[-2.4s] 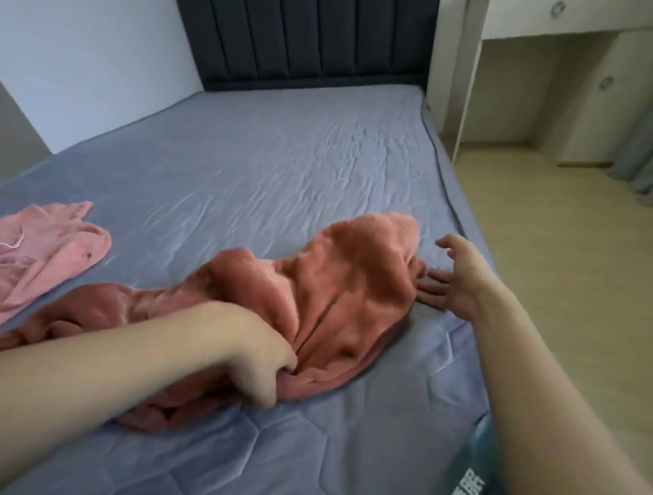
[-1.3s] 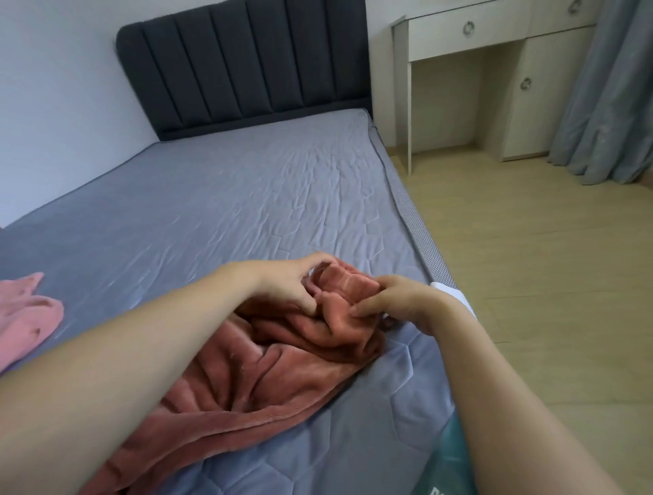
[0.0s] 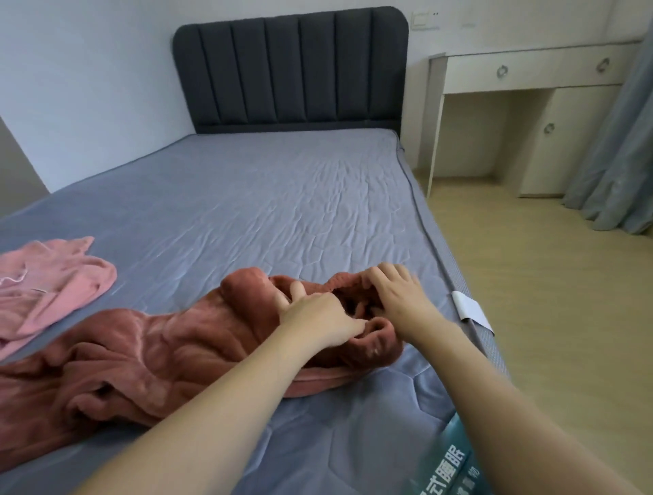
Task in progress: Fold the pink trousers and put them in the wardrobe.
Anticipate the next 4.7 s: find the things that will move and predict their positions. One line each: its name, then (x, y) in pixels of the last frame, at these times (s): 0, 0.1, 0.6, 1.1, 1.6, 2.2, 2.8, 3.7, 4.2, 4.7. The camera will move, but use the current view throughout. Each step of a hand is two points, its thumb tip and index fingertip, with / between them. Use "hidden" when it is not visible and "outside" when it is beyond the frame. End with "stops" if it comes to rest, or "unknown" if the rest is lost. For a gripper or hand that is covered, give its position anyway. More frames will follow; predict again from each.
dark pink fleece trousers: (194, 347) (189, 346) (271, 336) (265, 331) (332, 332) (313, 346) (237, 336) (287, 353) (228, 345) (189, 346)
left hand: (370, 317)/(339, 318) (357, 320)/(341, 319) (281, 229)/(288, 214) (316, 223)/(321, 216) (375, 246)/(395, 251) (370, 267)/(359, 280) (352, 352)/(345, 313) (283, 269)/(264, 258) (214, 346)/(198, 316) outside
right hand: (373, 309)/(366, 286) (374, 301)/(368, 279) (401, 241)/(415, 246) (405, 242)/(404, 233) (414, 261)/(415, 284) (396, 280)/(411, 288) (440, 270)/(446, 277) (394, 279)/(410, 259) (352, 289)/(362, 256) (75, 393)/(87, 356)

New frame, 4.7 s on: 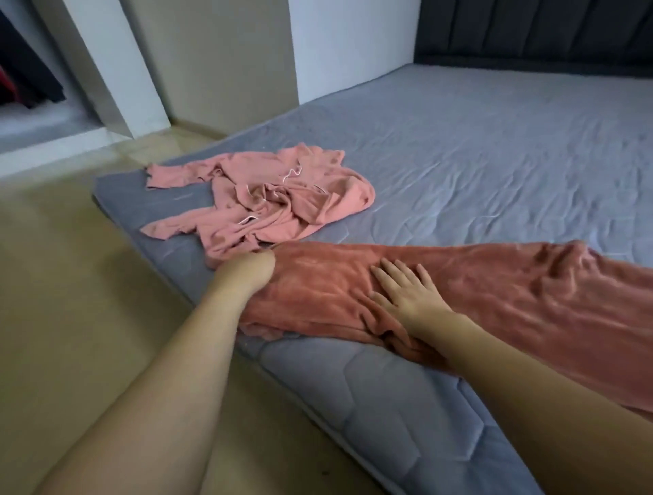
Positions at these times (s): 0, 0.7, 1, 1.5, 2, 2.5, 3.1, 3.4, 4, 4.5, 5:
dark pink fleece trousers: (480, 296) (470, 313) outside (639, 348) outside (645, 347) (604, 289) (577, 301) outside outside outside
left hand: (270, 252)/(262, 258) (312, 233)/(313, 237) (651, 241)/(612, 259) (560, 283)/(532, 246) outside/(561, 272) (600, 255)/(513, 240) (491, 236)/(481, 243) (474, 251)/(454, 239) outside/(652, 254) outside/(608, 257) outside
right hand: (370, 292)/(372, 263) (475, 279)/(476, 269) outside outside outside outside outside outside outside outside outside

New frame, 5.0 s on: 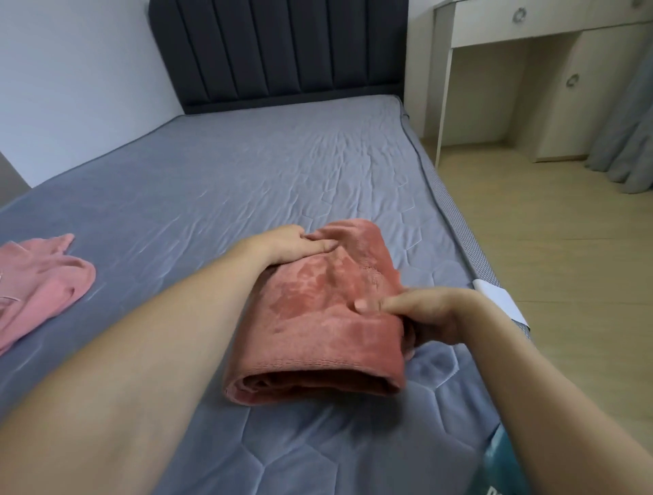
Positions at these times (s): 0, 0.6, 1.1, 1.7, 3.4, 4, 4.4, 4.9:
dark pink fleece trousers: (321, 311) (293, 295) hidden hidden hidden hidden outside outside
left hand: (342, 241)/(317, 249) (286, 236)/(289, 265) unknown
right hand: (356, 314)/(359, 315) (357, 281)/(347, 275) unknown

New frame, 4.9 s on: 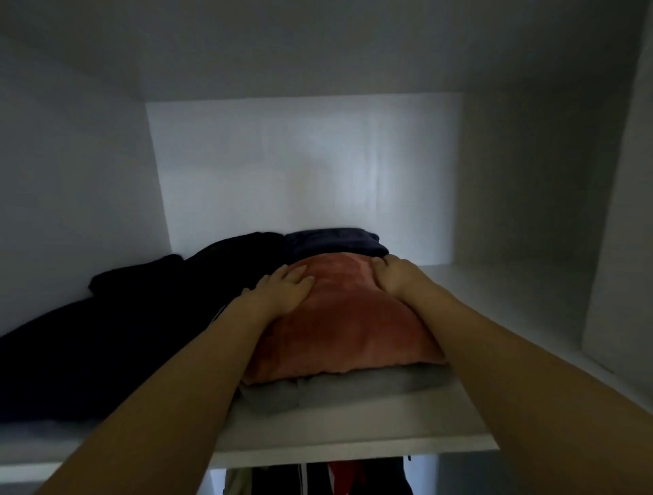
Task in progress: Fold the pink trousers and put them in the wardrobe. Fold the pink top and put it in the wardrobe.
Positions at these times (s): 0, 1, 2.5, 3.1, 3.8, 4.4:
dark pink fleece trousers: (342, 318) (180, 490) hidden hidden hidden hidden

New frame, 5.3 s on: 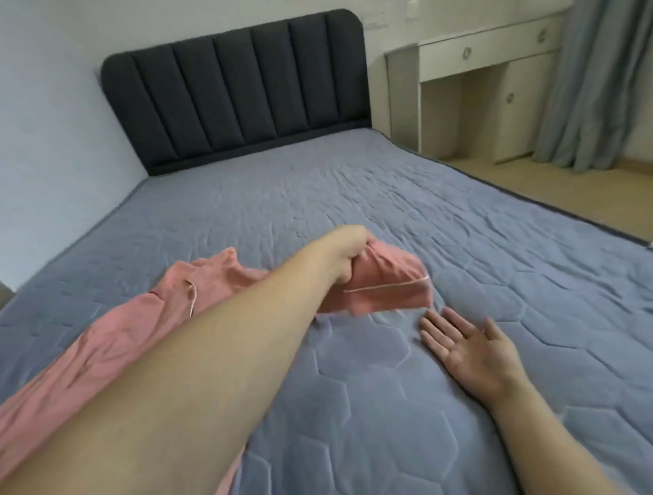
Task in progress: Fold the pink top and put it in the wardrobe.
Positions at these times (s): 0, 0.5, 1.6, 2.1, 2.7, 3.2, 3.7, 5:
pink button-up pajama top: (133, 332) (198, 355) (281, 291) (282, 288) (189, 364) (86, 479) outside (21, 490)
left hand: (377, 248)/(390, 258) (337, 323)/(324, 304) (356, 253)/(350, 249) (391, 248)/(385, 248) (314, 337)/(292, 314) outside/(231, 480) outside outside
right hand: (476, 316)/(437, 313) (467, 272)/(438, 288) (544, 239)/(548, 234) (542, 269)/(538, 257) (443, 290)/(452, 270) (293, 393)/(302, 413) (261, 408)/(270, 418) (24, 387)/(42, 378)

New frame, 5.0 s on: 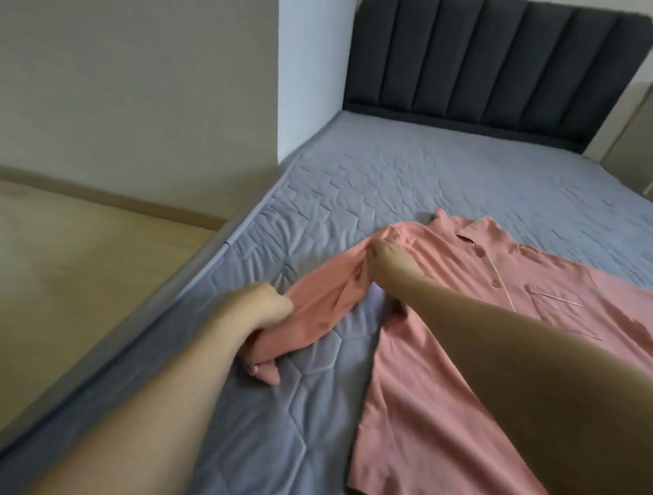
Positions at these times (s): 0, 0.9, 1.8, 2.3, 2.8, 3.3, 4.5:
pink button-up pajama top: (490, 342) (448, 304) (472, 301) (489, 320) (509, 377) (543, 394) (473, 337)
left hand: (285, 305)/(269, 308) (320, 253)/(312, 233) (268, 267)/(244, 250) (246, 251)/(240, 224) (355, 363)/(355, 379) (410, 447)/(410, 455) (468, 264)/(442, 240)
right hand: (376, 250)/(375, 249) (393, 223)/(379, 214) (345, 259)/(362, 239) (388, 274)/(398, 258) (536, 374)/(549, 357) (577, 420)/(580, 386) (503, 266)/(512, 254)

